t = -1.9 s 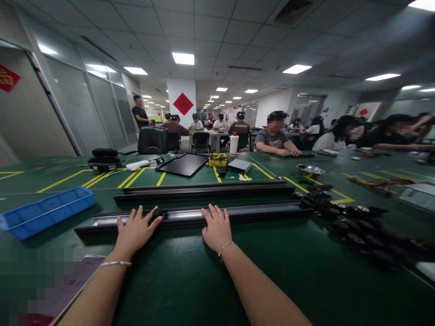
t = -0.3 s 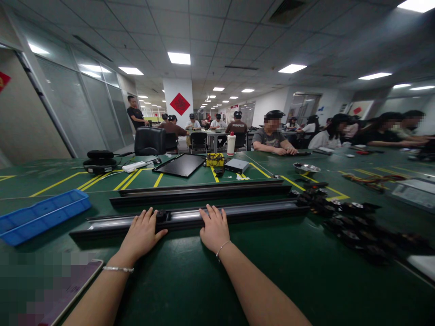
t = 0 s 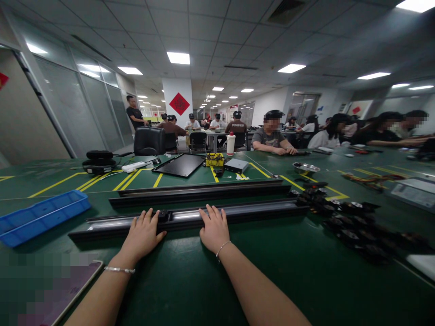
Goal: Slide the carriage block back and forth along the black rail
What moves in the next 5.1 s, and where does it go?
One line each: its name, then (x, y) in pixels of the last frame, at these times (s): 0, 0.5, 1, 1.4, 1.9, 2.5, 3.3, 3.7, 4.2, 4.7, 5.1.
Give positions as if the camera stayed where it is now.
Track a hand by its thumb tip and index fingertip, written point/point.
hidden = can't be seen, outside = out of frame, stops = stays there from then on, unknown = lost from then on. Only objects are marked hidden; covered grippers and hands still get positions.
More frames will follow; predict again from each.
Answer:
small black carriage block: (163, 216) (164, 215) (168, 215) (169, 215) (174, 217) (175, 218) (181, 216) (181, 214) (183, 214) (184, 214) (187, 212)
left hand: (163, 231)/(157, 212) (163, 231)/(159, 211) (165, 231)/(162, 212) (168, 231)/(164, 212) (171, 233)/(168, 214) (172, 232)/(171, 217) (172, 234)/(176, 216) (173, 236)/(177, 216) (173, 236)/(178, 216) (173, 235)/(176, 216) (176, 235)/(175, 216)

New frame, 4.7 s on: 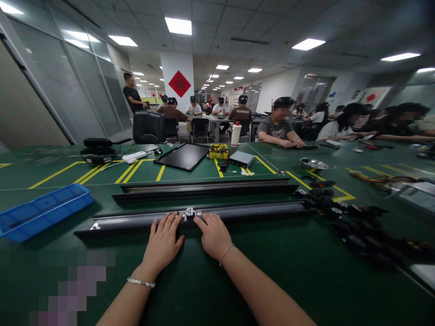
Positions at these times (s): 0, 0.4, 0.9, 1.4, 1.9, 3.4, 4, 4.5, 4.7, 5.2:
small black carriage block: (190, 213) (193, 211) (194, 211) (199, 213) (200, 212) (202, 211) (213, 211) (217, 210) (220, 211) (221, 211)
right hand: (204, 230)/(195, 219) (203, 230)/(196, 218) (206, 231)/(198, 218) (209, 228)/(201, 217) (210, 228)/(202, 217) (215, 230)/(206, 216) (226, 227)/(217, 215) (231, 225)/(221, 215) (233, 226)/(224, 215) (236, 226)/(225, 215)

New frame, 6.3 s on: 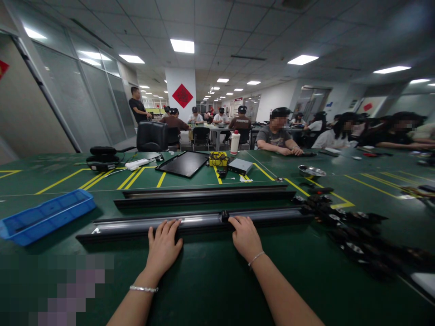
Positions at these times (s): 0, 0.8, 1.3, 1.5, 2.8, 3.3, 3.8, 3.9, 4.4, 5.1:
small black carriage block: (224, 216) (237, 216) (240, 215) (240, 215) stops
right hand: (237, 231)/(228, 220) (249, 226)/(240, 220) (254, 224)/(244, 219) stops

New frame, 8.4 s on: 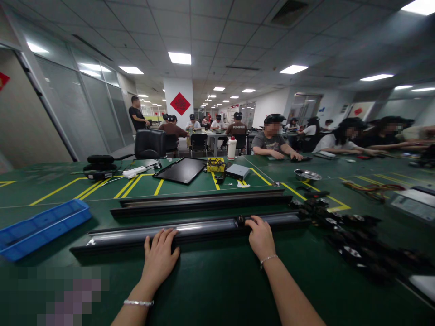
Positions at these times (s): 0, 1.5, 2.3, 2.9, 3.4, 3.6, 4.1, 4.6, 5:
small black carriage block: (241, 221) (244, 221) (245, 221) (248, 220) (249, 220) stops
right hand: (256, 232)/(245, 225) (259, 229)/(248, 226) (260, 230)/(250, 225) (262, 230)/(253, 225) (266, 234)/(254, 224) (266, 233)/(254, 224) (267, 234)/(255, 224) stops

